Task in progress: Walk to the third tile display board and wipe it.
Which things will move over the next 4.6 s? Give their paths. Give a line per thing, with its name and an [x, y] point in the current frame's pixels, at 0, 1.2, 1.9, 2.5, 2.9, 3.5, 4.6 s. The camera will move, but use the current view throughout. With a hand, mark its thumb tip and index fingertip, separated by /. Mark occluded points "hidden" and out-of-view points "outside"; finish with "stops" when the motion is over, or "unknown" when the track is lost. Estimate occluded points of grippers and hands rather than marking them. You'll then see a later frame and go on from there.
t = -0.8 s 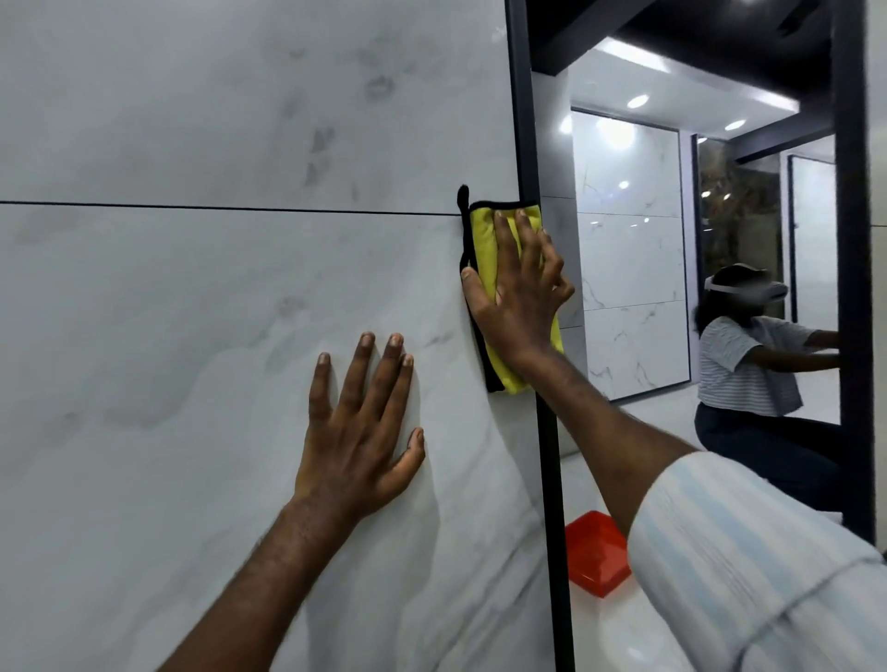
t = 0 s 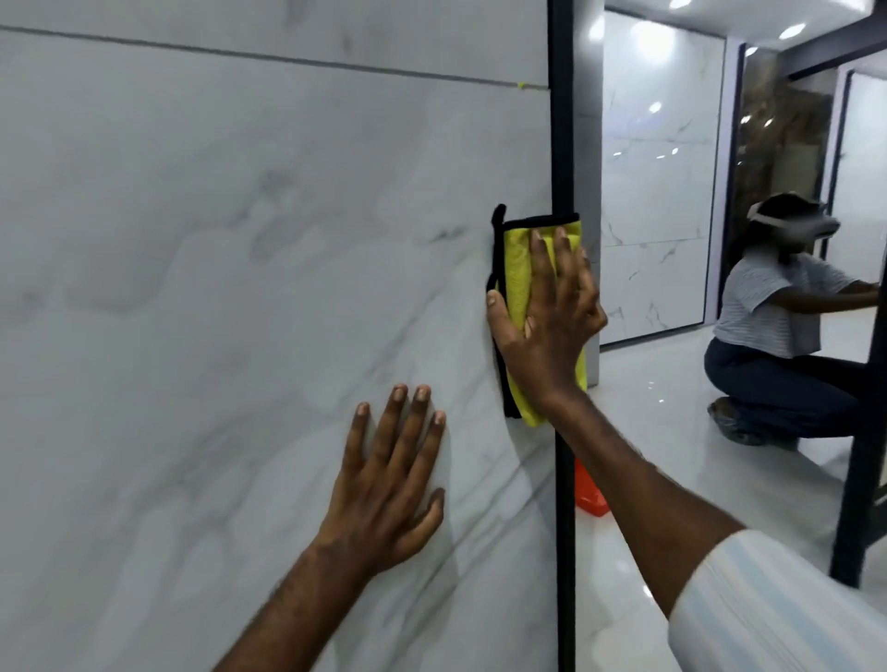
yellow cloth with black trim: [538, 319] outside outside hidden hidden hidden hidden
left hand: [428, 477]/[427, 407] [423, 619]/[439, 555] [568, 628]/[542, 594] outside unknown
right hand: [495, 292]/[537, 238] [528, 664]/outside [815, 668]/[825, 658] unknown

